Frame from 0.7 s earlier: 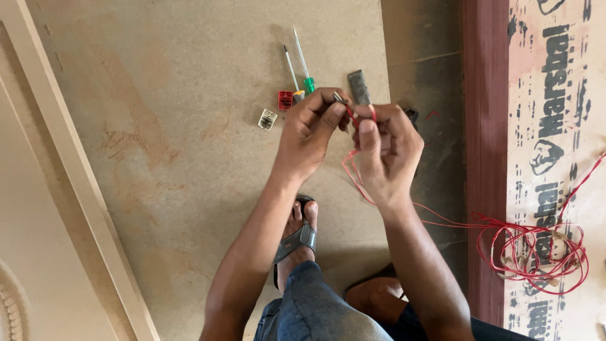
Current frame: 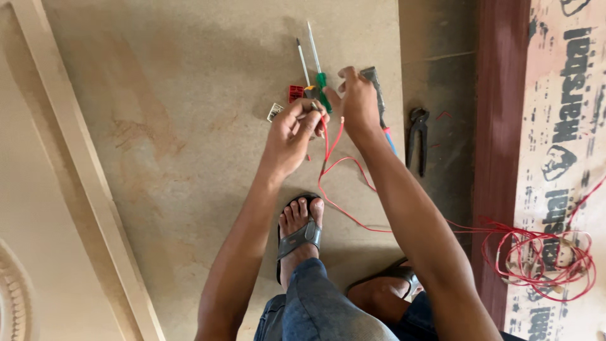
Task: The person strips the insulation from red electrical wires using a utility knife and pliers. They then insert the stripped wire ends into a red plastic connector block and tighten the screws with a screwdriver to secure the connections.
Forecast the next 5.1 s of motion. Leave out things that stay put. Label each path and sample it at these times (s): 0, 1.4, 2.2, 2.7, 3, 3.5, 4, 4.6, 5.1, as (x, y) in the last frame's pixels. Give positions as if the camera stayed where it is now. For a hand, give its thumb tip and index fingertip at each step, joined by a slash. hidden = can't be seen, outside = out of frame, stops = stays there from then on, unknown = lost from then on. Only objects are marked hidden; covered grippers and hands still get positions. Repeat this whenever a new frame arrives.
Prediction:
green-handled screwdriver: (320, 72) (385, 105) (387, 110) (386, 114) (385, 121) stops
red electrical wire: (329, 201) (324, 198) (324, 198) (321, 197) (321, 197) (320, 196) stops
left hand: (317, 113)/(322, 113) (320, 111)/(321, 113) (321, 112)/(319, 115) (320, 113)/(318, 114) (320, 114)/(318, 113) (319, 111)/(317, 109) (321, 108)/(319, 105) stops
right hand: (326, 86)/(340, 71) (415, 110)/(409, 101) (415, 115)/(410, 102) (405, 124)/(410, 107) (396, 136)/(405, 111) (391, 136)/(402, 116) (390, 132)/(401, 113) (386, 127)/(393, 114) (388, 132)/(396, 115)

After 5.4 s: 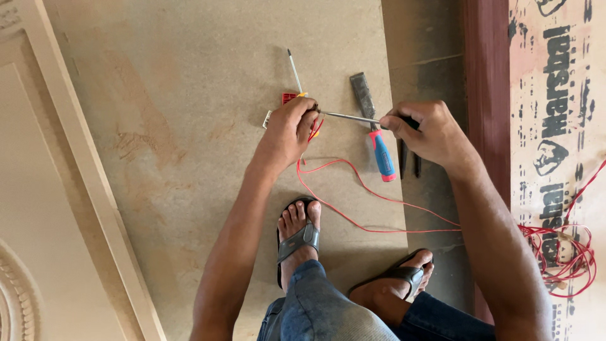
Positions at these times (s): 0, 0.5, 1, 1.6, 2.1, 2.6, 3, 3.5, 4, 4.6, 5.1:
green-handled screwdriver: (370, 120) (369, 122) (369, 123) (368, 127) (371, 124) (371, 124) (372, 126) (369, 126) (366, 130) (368, 133) (371, 136)
left hand: (314, 111)/(312, 110) (313, 112)/(312, 109) (312, 113)/(311, 110) (312, 116)/(311, 113) (316, 115)/(319, 113) (313, 113)/(322, 113) (314, 113)/(323, 113) (312, 113)/(324, 110) (311, 112)/(323, 114) (313, 111)/(325, 115) (315, 113)/(328, 115)
right hand: (379, 128)/(384, 117) (377, 128)/(382, 122) (377, 129)/(384, 121) (377, 140)/(385, 130) (381, 139)/(391, 123) (380, 138)/(388, 122) (381, 139)/(390, 123) (377, 140)/(390, 125) (374, 144)/(385, 130) (375, 147)/(386, 134) (380, 147)/(386, 140)

